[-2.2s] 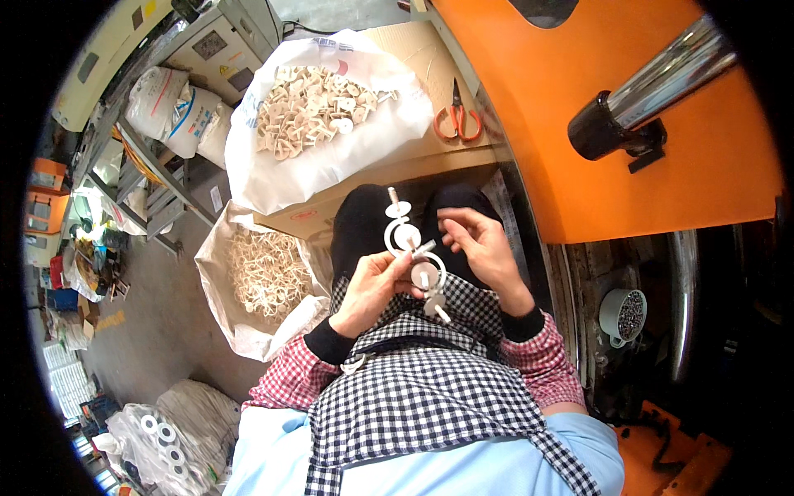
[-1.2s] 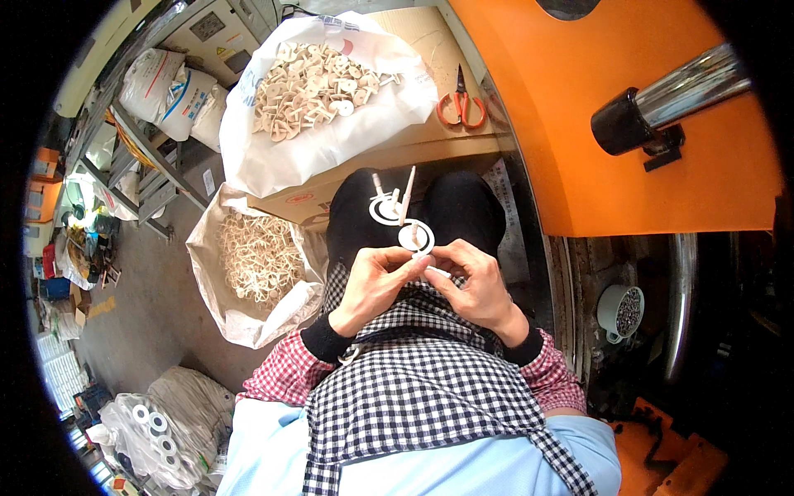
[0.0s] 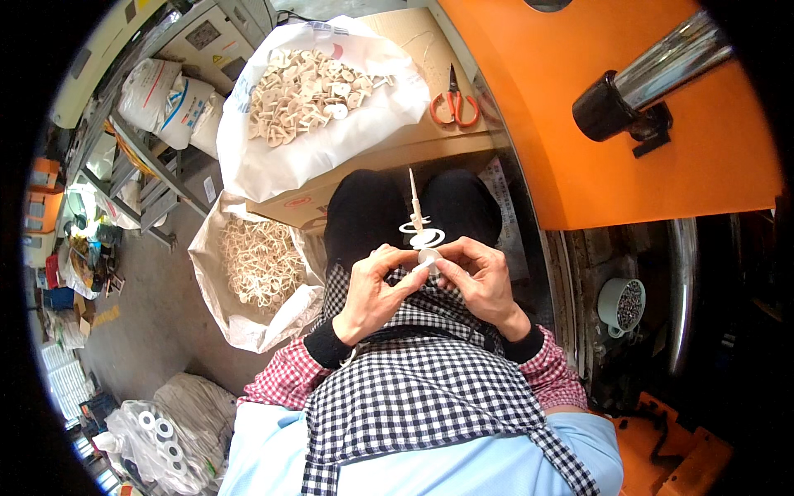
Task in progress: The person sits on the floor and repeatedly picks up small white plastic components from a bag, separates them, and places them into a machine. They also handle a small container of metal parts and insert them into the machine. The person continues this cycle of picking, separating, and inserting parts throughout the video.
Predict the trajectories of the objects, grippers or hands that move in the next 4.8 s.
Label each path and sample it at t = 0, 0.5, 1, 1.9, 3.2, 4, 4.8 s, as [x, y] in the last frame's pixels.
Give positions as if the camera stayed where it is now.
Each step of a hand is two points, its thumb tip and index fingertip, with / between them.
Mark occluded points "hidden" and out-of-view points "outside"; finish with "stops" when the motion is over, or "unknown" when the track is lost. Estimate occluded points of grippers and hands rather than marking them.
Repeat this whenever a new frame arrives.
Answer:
white plastic sprue with round discs: [422, 236] [426, 252] [424, 242] [406, 230] [482, 249] [511, 277] [460, 288]
left hand: [423, 273]/[419, 257] [410, 246]/[419, 246] [414, 240]/[413, 229] [387, 221]/[399, 227] [464, 237]/[466, 250] [480, 288]/[484, 283] [443, 285]/[451, 283]
right hand: [440, 261]/[435, 255] [445, 272]/[440, 267] [433, 255]/[431, 231] [445, 273]/[437, 235] [516, 336]/[520, 333] [564, 432]/[572, 434] [548, 305]/[562, 293]

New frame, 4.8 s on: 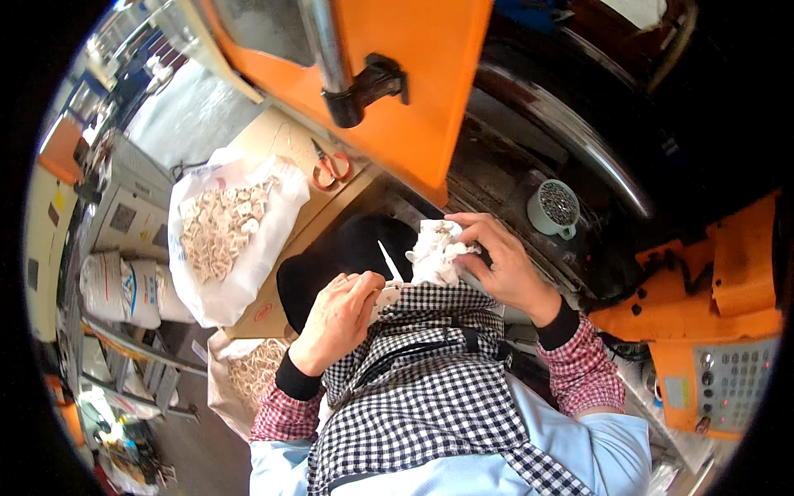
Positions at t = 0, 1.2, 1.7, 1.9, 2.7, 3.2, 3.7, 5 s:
white plastic sprue with round discs: [388, 289] [359, 269] [339, 268] [331, 268] [298, 266] hidden hidden hidden
crumpled white rag: [438, 253] [419, 241] [350, 284] [344, 285] [381, 260] [330, 284] [485, 272] hidden
left hand: [375, 296]/[378, 289] [341, 291]/[351, 291] [356, 300]/[356, 281] [349, 295]/[353, 280] [298, 286]/[314, 282] [321, 283]/[330, 279] [228, 246]/[226, 242] [262, 252]/[257, 247]
right hand: [465, 254]/[466, 237] [415, 246]/[407, 228] [368, 285]/[361, 271] [362, 283]/[357, 270] [388, 270]/[382, 259] [345, 283]/[337, 270] [507, 278]/[509, 265] [590, 343]/[600, 337]

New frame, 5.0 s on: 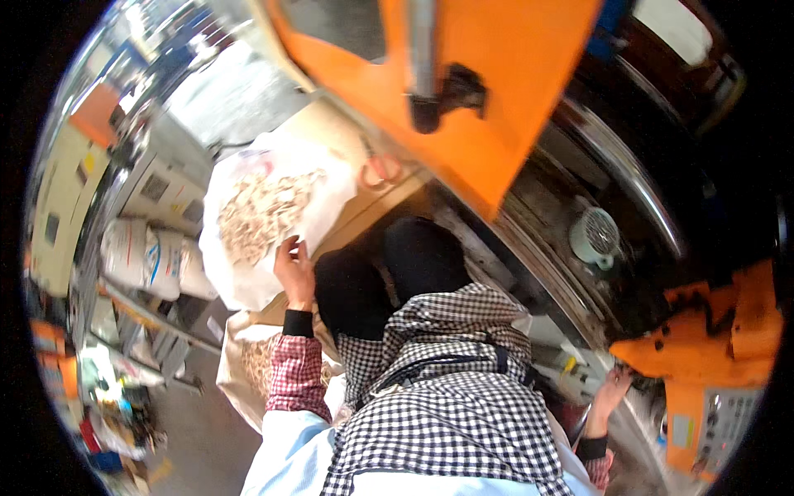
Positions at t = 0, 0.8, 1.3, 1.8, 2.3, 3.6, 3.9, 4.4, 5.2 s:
white plastic sprue with round discs: hidden hidden [286, 226] [318, 238] [318, 238] [326, 231] [329, 228] [332, 241] [486, 299]
left hand: [301, 243]/[296, 238] [282, 227]/[284, 213] [274, 243]/[276, 240] [310, 255]/[314, 258] [310, 272]/[308, 272] [320, 240]/[318, 240] [320, 241]/[317, 237] [321, 246]/[321, 242] [486, 289]/[488, 288]
right hand: [610, 371]/[620, 366] [361, 169]/[358, 162] [348, 152]/[353, 149] [348, 142]/[352, 144] [348, 147]/[351, 148] [340, 213]/[336, 208] [339, 218]/[331, 213] [360, 245]/[354, 232] [611, 371]/[625, 369]

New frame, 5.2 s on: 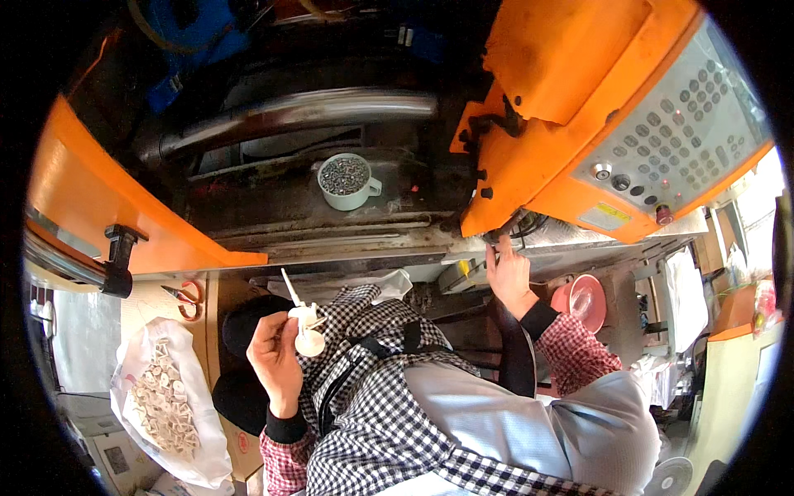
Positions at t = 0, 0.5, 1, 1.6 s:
white plastic sprue with round discs: [305, 325] [349, 314] [389, 305] [354, 295]
crumpled white rag: hidden hidden [500, 252] [391, 295]
left hand: [291, 322]/[292, 319] [342, 306]/[342, 303] [380, 295]/[377, 289] [373, 308]/[374, 300]
right hand: [488, 249]/[499, 234] [468, 238]/[472, 222] [505, 257]/[510, 251] [403, 296]/[398, 285]

